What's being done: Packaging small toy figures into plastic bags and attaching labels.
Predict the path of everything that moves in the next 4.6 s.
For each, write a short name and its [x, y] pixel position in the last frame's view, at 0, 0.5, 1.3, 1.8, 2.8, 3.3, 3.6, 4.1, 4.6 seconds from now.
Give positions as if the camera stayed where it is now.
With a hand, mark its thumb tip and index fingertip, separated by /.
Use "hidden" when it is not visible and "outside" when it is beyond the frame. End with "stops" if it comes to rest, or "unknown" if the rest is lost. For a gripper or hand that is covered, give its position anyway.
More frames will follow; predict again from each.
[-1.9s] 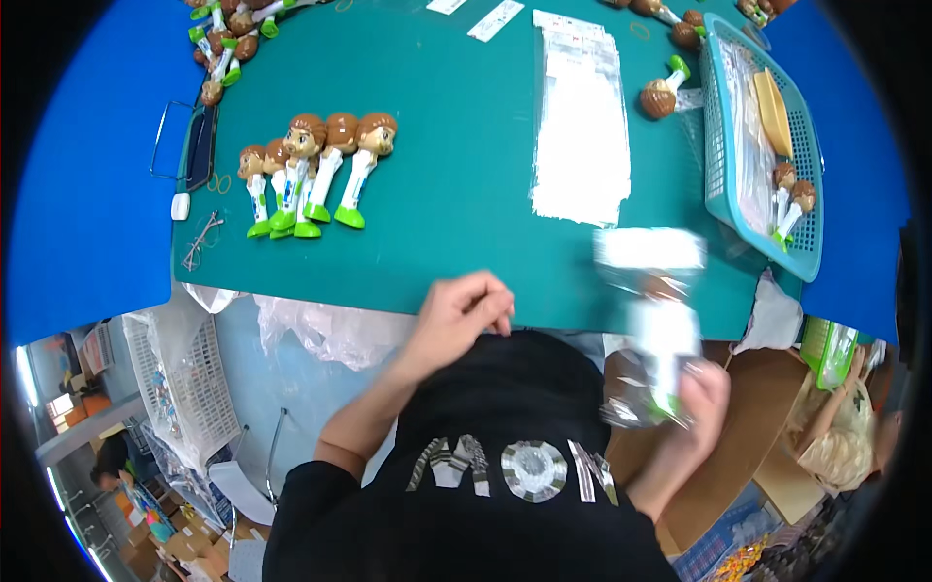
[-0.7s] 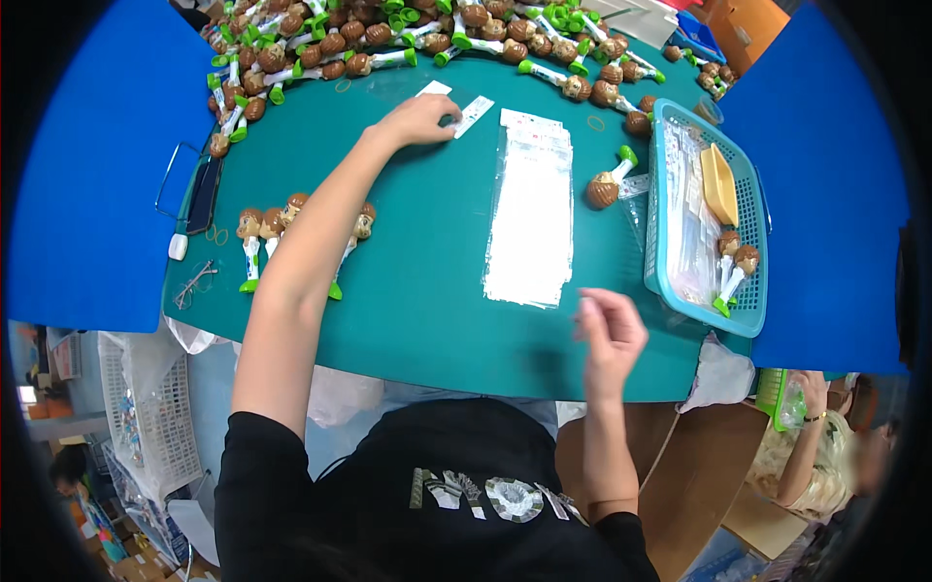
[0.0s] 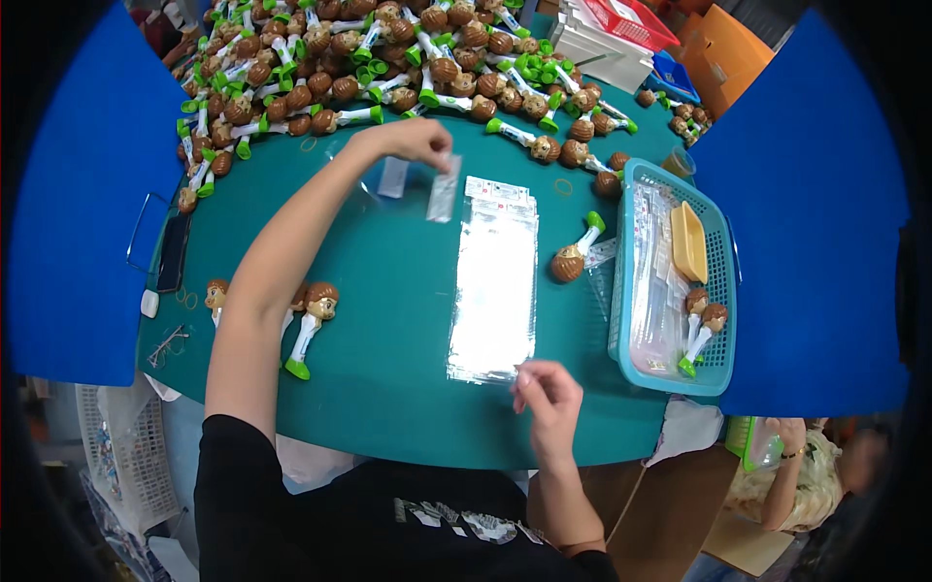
clear plastic bag with header and label: [390, 178] [475, 239] [421, 302] [403, 316] [411, 321] [421, 320] [425, 322] [402, 331] [396, 327]
brown-haired toy figure with green base: [310, 326] [310, 326] [310, 326] [310, 326] [320, 316] [440, 424] [450, 434] [421, 382] [400, 326]
left hand: [449, 172]/[439, 163] [446, 263]/[450, 256] [402, 366]/[388, 332] [386, 361]/[371, 345] [407, 396]/[408, 364] [408, 397]/[409, 357] [421, 403]/[428, 361] [417, 413]/[417, 373] [417, 419]/[416, 385]
right hand: [523, 374]/[519, 368] [479, 264]/[475, 275] [454, 292]/[478, 252] [411, 375]/[386, 349] [312, 366]/[312, 359] [488, 485]/[494, 450] [474, 488]/[476, 470] [440, 436]/[438, 415] [427, 381]/[424, 353]

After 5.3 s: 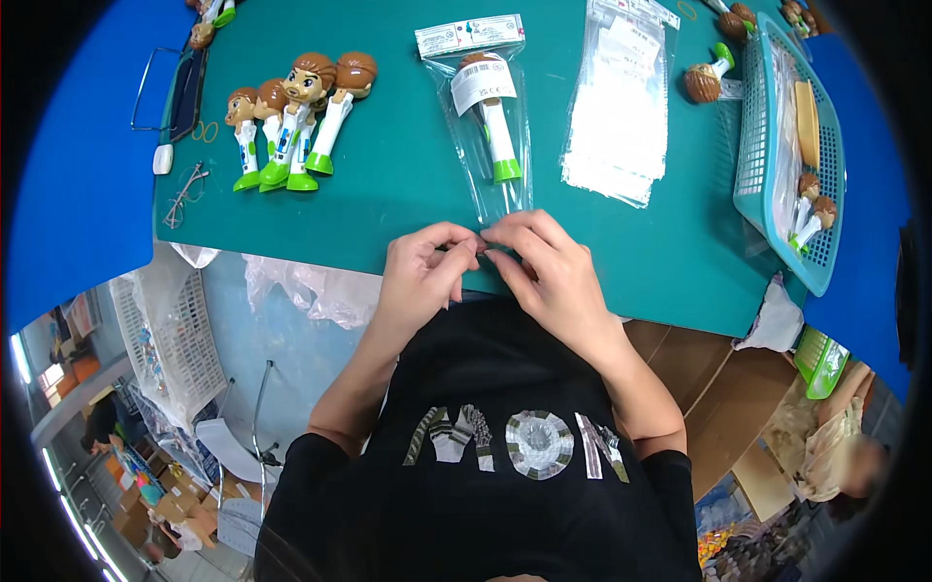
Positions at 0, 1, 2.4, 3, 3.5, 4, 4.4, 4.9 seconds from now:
clear plastic bag with header and label: [485, 124] [479, 122] [490, 127] [498, 124] [499, 156] [501, 172] [507, 192] [507, 205]
brown-haired toy figure with green base: [492, 116] [485, 116] [496, 129] [497, 130] [499, 152] [501, 165] [509, 192] [510, 201]
left hand: [470, 241]/[479, 246] [479, 220]/[475, 232] [425, 222]/[422, 221] [439, 222]/[464, 223] [456, 259]/[447, 262] [458, 273]/[449, 251] [468, 308]/[463, 285] [464, 305]/[462, 297]
right hand: [499, 254]/[496, 240] [497, 252]/[506, 245] [625, 353]/[625, 354] [523, 239]/[511, 235] [561, 255]/[568, 249] [563, 256]/[571, 245] [549, 297]/[552, 288] [550, 305]/[554, 296]

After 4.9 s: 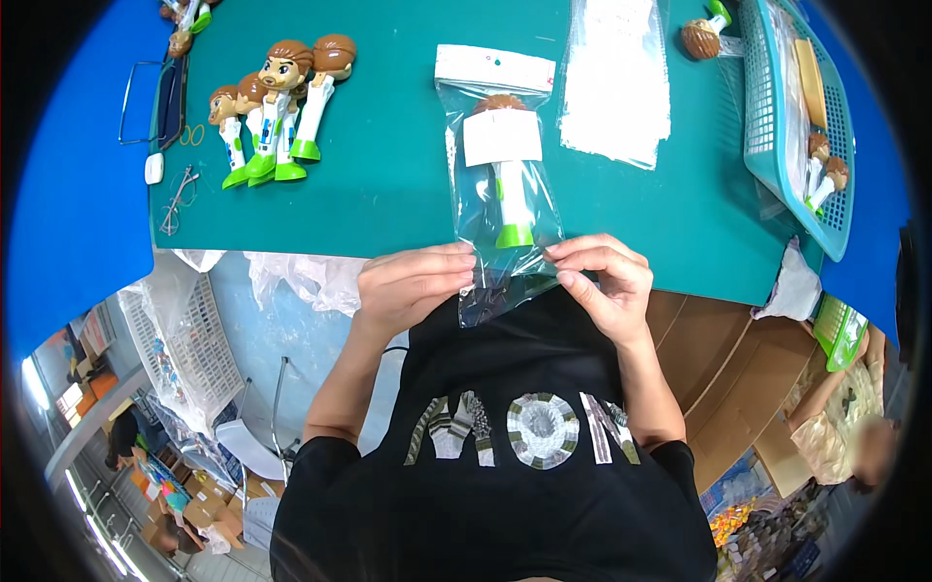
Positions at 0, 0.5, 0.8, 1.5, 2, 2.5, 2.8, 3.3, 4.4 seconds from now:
clear plastic bag with header and label: [504, 175] [499, 181] [495, 173] [497, 186] [494, 188] [481, 178] [484, 181] [484, 182] [652, 282]
brown-haired toy figure with green base: [507, 170] [503, 176] [499, 179] [501, 203] [500, 205] [489, 193] [491, 201] [494, 200] [658, 309]
left hand: [467, 283]/[464, 276] [474, 298]/[467, 286] [454, 280]/[445, 274] [454, 272]/[449, 279] [457, 293]/[446, 291] [438, 276]/[432, 277] [447, 272]/[441, 277] [467, 261]/[455, 272] [436, 245]/[430, 219]
right hand: [559, 277]/[562, 267] [561, 284]/[562, 277] [563, 273]/[562, 273] [548, 270]/[551, 282] [550, 270]/[552, 280] [547, 283]/[551, 287] [548, 268]/[551, 280] [539, 253]/[547, 250] [686, 363]/[688, 365]

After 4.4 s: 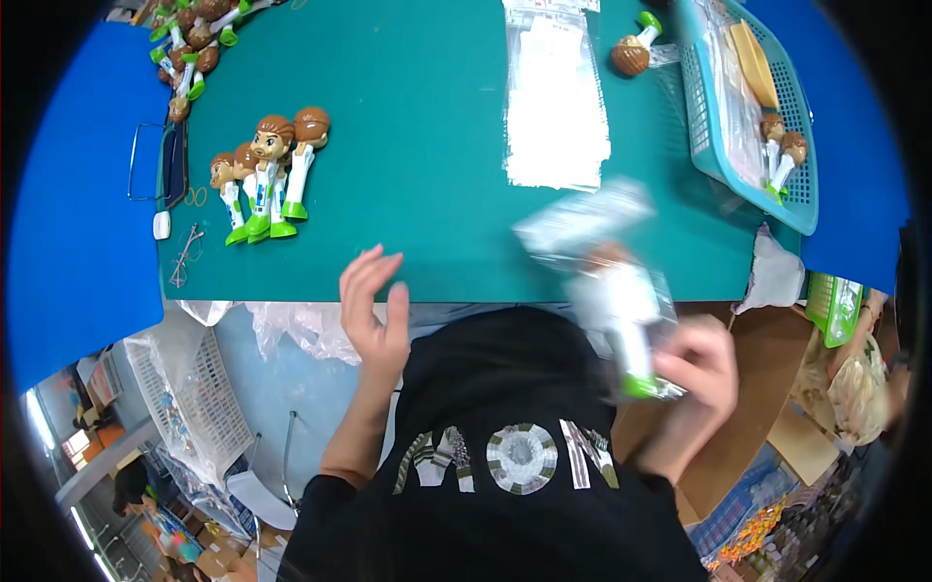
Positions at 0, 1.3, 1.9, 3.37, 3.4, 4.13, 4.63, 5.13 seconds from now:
clear plastic bag with header and label: hidden [539, 51] [469, 90] [398, 127] [402, 126] [410, 137] [428, 128] [439, 169]
brown-haired toy figure with green base: [268, 172] [268, 172] [268, 172] [268, 172] [268, 172] [422, 107] [520, 195] [466, 212]
left hand: [411, 282]/[405, 260] [453, 111]/[451, 105] [448, 151]/[424, 125] [419, 218]/[418, 187] [427, 218]/[424, 182] [426, 207]/[429, 170] [468, 197]/[460, 135] [478, 259]/[489, 214]
right hand: [657, 367]/[662, 370] [520, 91]/[526, 67] [477, 163]/[451, 127] [331, 207]/[304, 196] [303, 222]/[279, 213] [531, 137]/[519, 121] [592, 255]/[583, 237] [520, 272]/[531, 225]

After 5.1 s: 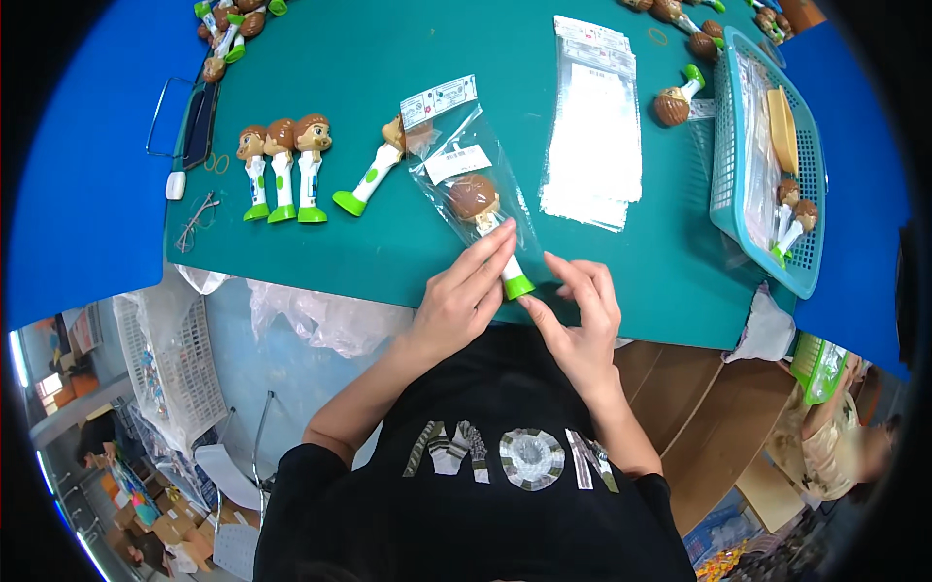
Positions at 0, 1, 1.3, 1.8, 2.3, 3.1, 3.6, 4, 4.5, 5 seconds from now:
clear plastic bag with header and label: [470, 186] [469, 213] [463, 214] [469, 205] [464, 196] [464, 196] [467, 202] [465, 202] [462, 207] [442, 195]
brown-haired toy figure with green base: [491, 233] [472, 213] [467, 217] [470, 192] [465, 190] [466, 194] [468, 198] [465, 200] [461, 197] [446, 194]
left hand: [494, 279]/[513, 238] [477, 333]/[497, 311] [473, 336]/[495, 313] [434, 305]/[432, 302] [444, 329]/[440, 322] [421, 327]/[426, 321] [429, 303]/[428, 305] [442, 317]/[443, 317] [427, 308]/[424, 312] [372, 174]/[367, 143]
right hand: [533, 297]/[551, 254] [504, 281]/[508, 245] [488, 279]/[494, 248] [497, 263]/[505, 262] [463, 324]/[457, 311] [437, 334]/[441, 323] [450, 336]/[454, 327] [453, 335]/[455, 327] [621, 318]/[622, 314] [626, 317]/[628, 314]

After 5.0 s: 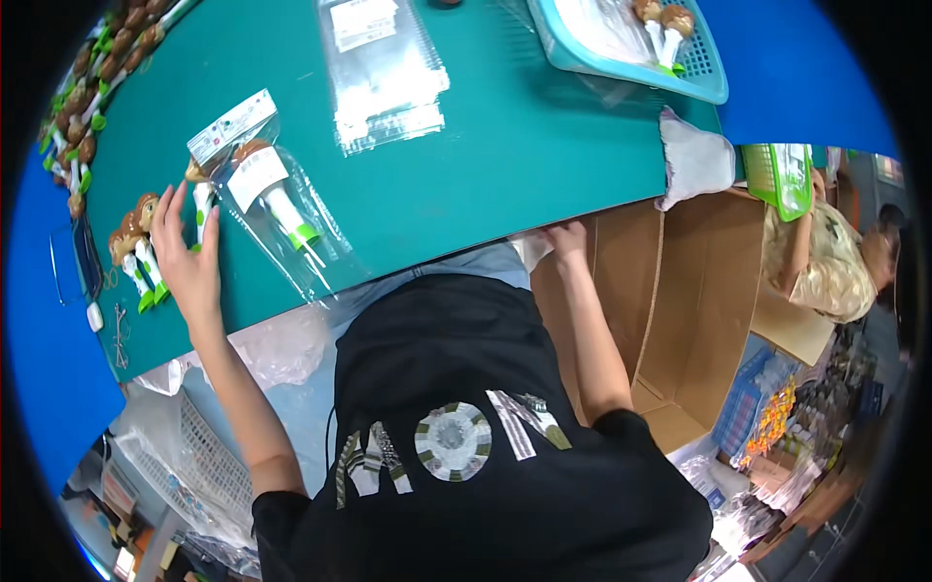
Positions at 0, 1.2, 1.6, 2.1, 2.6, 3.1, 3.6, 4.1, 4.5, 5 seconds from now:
brown-haired toy figure with green base: [275, 194] [290, 193] [284, 201] [271, 207] [278, 196] [278, 202] [281, 205] [290, 185] stops
brown-haired toy figure with green base: [202, 199] [180, 212] stops
left hand: [204, 216]/[186, 194] [323, 280]/[310, 276] [305, 312]/[297, 309] [319, 308]/[291, 310] [339, 255]/[330, 248] [339, 279]/[311, 249] [318, 276]/[293, 263] [325, 262]/[318, 240] [297, 254]/[270, 227] [217, 159]/[231, 158]
right hand: [545, 216]/[546, 212] [339, 251]/[302, 217] [391, 236]/[366, 236] [338, 290]/[276, 277] [358, 284]/[322, 215] [361, 256]/[330, 195] [352, 260]/[301, 217] [350, 232]/[304, 201] [337, 239]/[307, 210] [334, 240]/[322, 223]

